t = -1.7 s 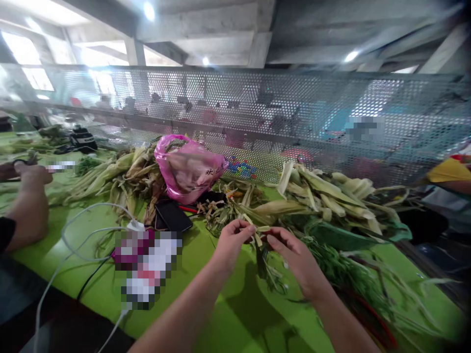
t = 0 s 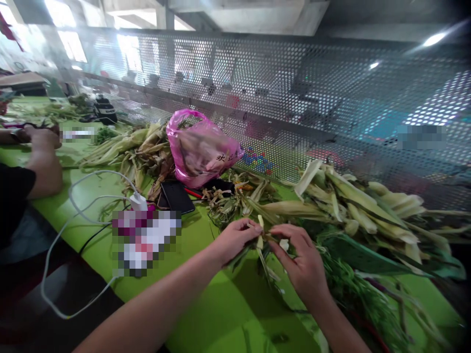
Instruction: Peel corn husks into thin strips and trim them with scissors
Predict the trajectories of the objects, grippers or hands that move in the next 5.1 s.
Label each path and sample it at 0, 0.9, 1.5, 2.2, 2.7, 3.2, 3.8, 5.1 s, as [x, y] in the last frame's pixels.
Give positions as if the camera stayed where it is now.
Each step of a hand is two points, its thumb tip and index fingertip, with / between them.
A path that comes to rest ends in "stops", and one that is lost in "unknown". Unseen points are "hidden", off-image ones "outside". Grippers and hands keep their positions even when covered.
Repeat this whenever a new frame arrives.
thin corn husk strip: [261, 237] [273, 237] [271, 236] [281, 238] [277, 239] [274, 238] [276, 238] [263, 230]
left hand: [267, 228]/[261, 234] [278, 246]/[273, 239] [271, 242]/[272, 242] [277, 246]/[273, 240] [278, 244]/[273, 247] [279, 241]/[274, 239] [275, 239]/[271, 233] [266, 230]/[260, 229]
right hand: [273, 242]/[272, 236] [279, 237]/[281, 237] [273, 238]/[274, 231] [287, 232]/[288, 233] [282, 237]/[284, 235] [279, 237]/[279, 235] [280, 236]/[282, 237] [265, 241]/[266, 245]

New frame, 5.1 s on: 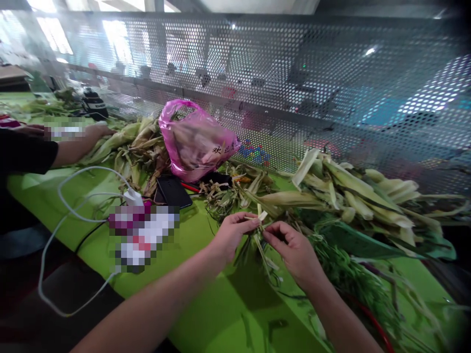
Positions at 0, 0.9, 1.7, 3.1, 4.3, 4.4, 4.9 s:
thin corn husk strip: [261, 222] [269, 228] [268, 228] [267, 229] [275, 228] stops
left hand: [263, 221]/[258, 221] [269, 235]/[270, 229] [265, 242]/[269, 235] [267, 234]/[263, 230] [272, 226]/[270, 232] [275, 234]/[269, 234] [269, 231]/[268, 228]
right hand: [263, 232]/[264, 236] [274, 229]/[276, 228] [272, 229]/[277, 221] [269, 231]/[274, 225] [282, 225]/[286, 226] [280, 226]/[284, 226] [275, 227]/[281, 227]

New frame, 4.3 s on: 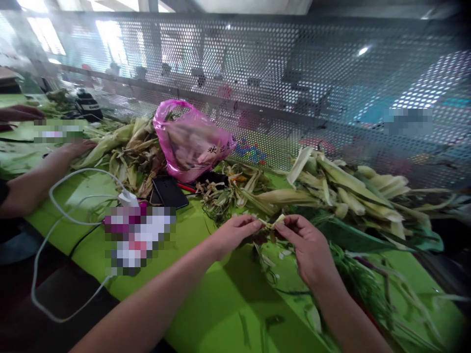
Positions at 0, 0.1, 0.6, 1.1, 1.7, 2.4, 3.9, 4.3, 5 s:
thin corn husk strip: [270, 226] [270, 226] [268, 228] [267, 227] [267, 227] [259, 224] [262, 228] [257, 224] [257, 241]
left hand: [267, 224]/[266, 230] [270, 232]/[264, 231] [265, 229]/[264, 226] [263, 228]/[263, 226] [265, 233]/[265, 227] [262, 222]/[256, 222] [263, 234]/[258, 228] [257, 224]/[251, 221] [248, 229]/[249, 231]
right hand: [277, 223]/[281, 223] [275, 223]/[280, 223] [270, 225]/[276, 225] [270, 225]/[274, 225] [269, 227]/[273, 226] [259, 231]/[263, 231] [264, 227]/[270, 225] [265, 227]/[264, 223] [267, 239]/[268, 242]

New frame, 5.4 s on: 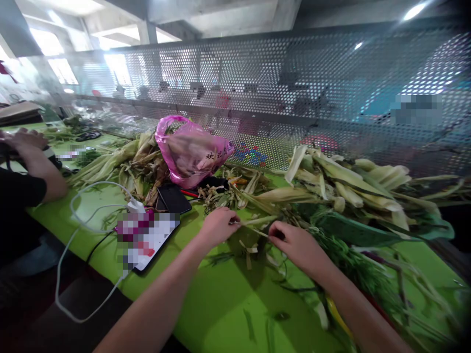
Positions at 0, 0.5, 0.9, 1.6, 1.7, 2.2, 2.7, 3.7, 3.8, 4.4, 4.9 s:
thin corn husk strip: [255, 230] [265, 231] [262, 209] [247, 226] hidden hidden hidden hidden hidden hidden hidden
wide pale corn husk leaf: hidden hidden [254, 235] [254, 235] [254, 235] [254, 235] [258, 224] [251, 211] [250, 212] [259, 219] [259, 220]
left hand: [239, 224]/[240, 223] [246, 218]/[248, 219] [235, 212]/[237, 212] [231, 218]/[233, 218] [229, 213]/[229, 215] [234, 208]/[230, 213] [249, 223]/[250, 223] [255, 224]/[251, 223] [255, 223]/[251, 224] [262, 228]/[256, 226] [263, 230]/[256, 229]
right hand: [272, 236]/[271, 240] [291, 233]/[289, 233] [287, 218]/[286, 209] [264, 229]/[259, 224] [266, 227]/[261, 222] [269, 224]/[266, 214] [272, 225]/[267, 207] [255, 233]/[258, 234] [254, 235]/[258, 236] [261, 227]/[261, 230] [262, 228]/[262, 232]

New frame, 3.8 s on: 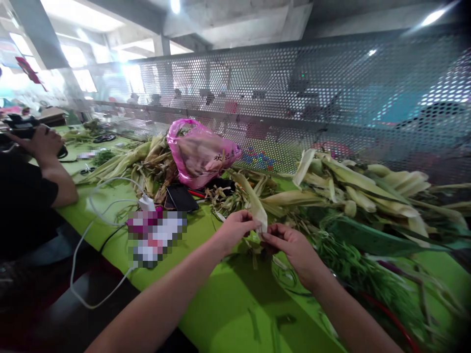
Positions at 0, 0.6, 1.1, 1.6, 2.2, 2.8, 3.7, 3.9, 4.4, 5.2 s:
wide pale corn husk leaf: [257, 209] [266, 216] [266, 217] [266, 217] [265, 217] [269, 215] [263, 226] [265, 233] [248, 208] [248, 221]
left hand: [262, 223]/[257, 224] [269, 229]/[263, 227] [270, 230]/[263, 230] [273, 234]/[263, 233] [268, 239]/[265, 239] [267, 230]/[260, 231] [264, 227]/[255, 228] [259, 225]/[252, 225] [255, 214]/[255, 220] [263, 224]/[262, 226]
right hand: [260, 234]/[265, 236] [268, 227]/[268, 230] [269, 228]/[268, 232] [266, 233]/[270, 239] [267, 237]/[266, 239] [265, 233]/[264, 235] [272, 231]/[273, 236] [290, 223]/[289, 225] [280, 230]/[276, 215] [267, 226]/[268, 231]

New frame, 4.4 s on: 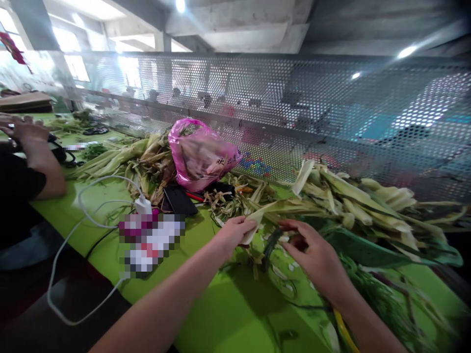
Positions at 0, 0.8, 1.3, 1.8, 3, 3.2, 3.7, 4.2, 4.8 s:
wide pale corn husk leaf: [258, 218] [258, 232] [260, 242] [262, 248] [239, 220] [254, 235] [282, 239] [269, 219] [265, 236]
left hand: [259, 223]/[257, 228] [266, 233]/[265, 235] [274, 243]/[263, 242] [267, 244]/[265, 243] [244, 215]/[244, 216] [259, 228]/[261, 231] [286, 262]/[280, 263] [270, 230]/[261, 234] [275, 237]/[272, 237]
right hand: [284, 241]/[280, 225] [273, 236]/[271, 241] [272, 244]/[271, 247] [272, 244]/[273, 250] [345, 235]/[333, 221] [306, 237]/[295, 222] [289, 233]/[288, 240] [278, 244]/[278, 238] [271, 243]/[270, 245]

